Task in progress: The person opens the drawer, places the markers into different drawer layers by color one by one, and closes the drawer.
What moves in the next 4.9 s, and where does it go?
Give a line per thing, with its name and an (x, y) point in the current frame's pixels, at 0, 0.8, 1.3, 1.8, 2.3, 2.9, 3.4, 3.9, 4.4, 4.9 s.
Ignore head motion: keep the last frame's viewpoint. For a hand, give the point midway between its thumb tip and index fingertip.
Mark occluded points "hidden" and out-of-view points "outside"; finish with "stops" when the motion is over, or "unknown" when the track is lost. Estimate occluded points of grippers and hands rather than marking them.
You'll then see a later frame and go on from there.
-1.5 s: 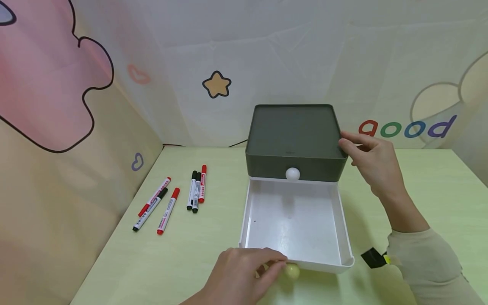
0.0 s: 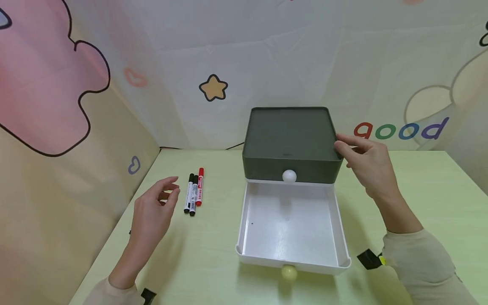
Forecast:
red whiteboard marker: (166, 214) (166, 214) (166, 214) (166, 214) (167, 213) (165, 213) (165, 199) (178, 193) (188, 193) (207, 191)
left hand: (185, 182) (176, 195) (176, 200) (176, 205) (176, 206) (173, 206) (174, 193) (185, 187) (195, 187) (213, 187)

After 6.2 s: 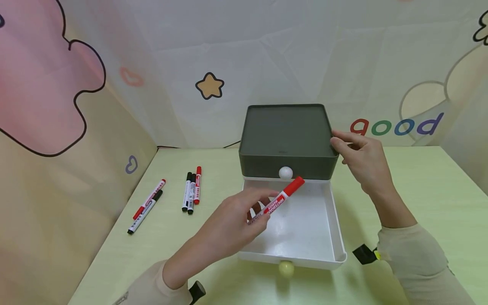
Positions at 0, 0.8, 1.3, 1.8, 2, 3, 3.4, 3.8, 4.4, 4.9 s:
red whiteboard marker: (274, 202) (284, 229) (284, 237) (282, 241) (283, 254) stops
left hand: (273, 203) (282, 225) (281, 231) (282, 233) (281, 233) (261, 205) (241, 192) (218, 185) (180, 174) (161, 173)

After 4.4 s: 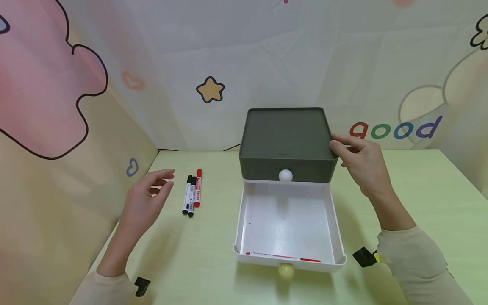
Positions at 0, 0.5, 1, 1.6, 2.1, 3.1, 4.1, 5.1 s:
red whiteboard marker: (150, 202) (150, 202) (150, 202) (150, 202) (150, 202) (153, 203) (146, 189) (171, 186)
left hand: (181, 176) (161, 176) (155, 184) (152, 193) (155, 196) (160, 201) (155, 190) (179, 185)

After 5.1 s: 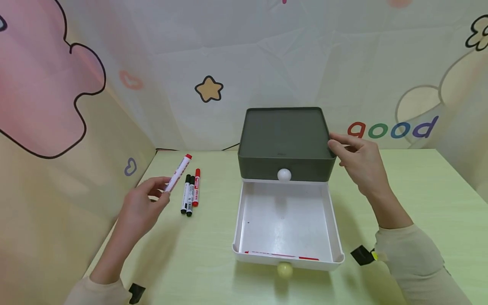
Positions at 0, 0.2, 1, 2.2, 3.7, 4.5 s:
red whiteboard marker: (170, 185) (178, 185) (209, 192) (276, 207) (287, 235) (285, 251)
left hand: (177, 184) (183, 186) (211, 196) (265, 208) (278, 227) (273, 219)

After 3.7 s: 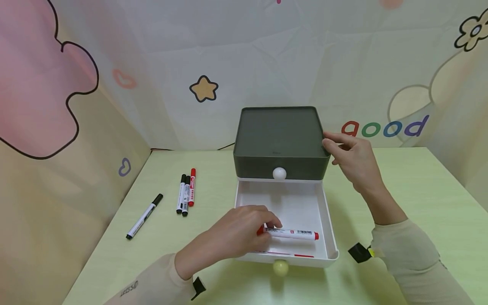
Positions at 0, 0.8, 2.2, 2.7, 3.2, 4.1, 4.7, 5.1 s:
red whiteboard marker: (283, 233) (280, 249) stops
left hand: (273, 226) (268, 218) (209, 169) (203, 168) (201, 174) (202, 180) (202, 187) (207, 188)

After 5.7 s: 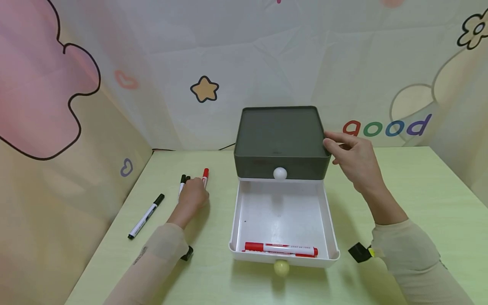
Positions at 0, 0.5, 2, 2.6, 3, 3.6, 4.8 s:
red whiteboard marker: (204, 186) (202, 178) (224, 175) (250, 191) (264, 202) (278, 220) (286, 238)
left hand: (208, 190) (209, 177) (229, 177) (251, 192) (264, 201) (274, 216) (277, 223)

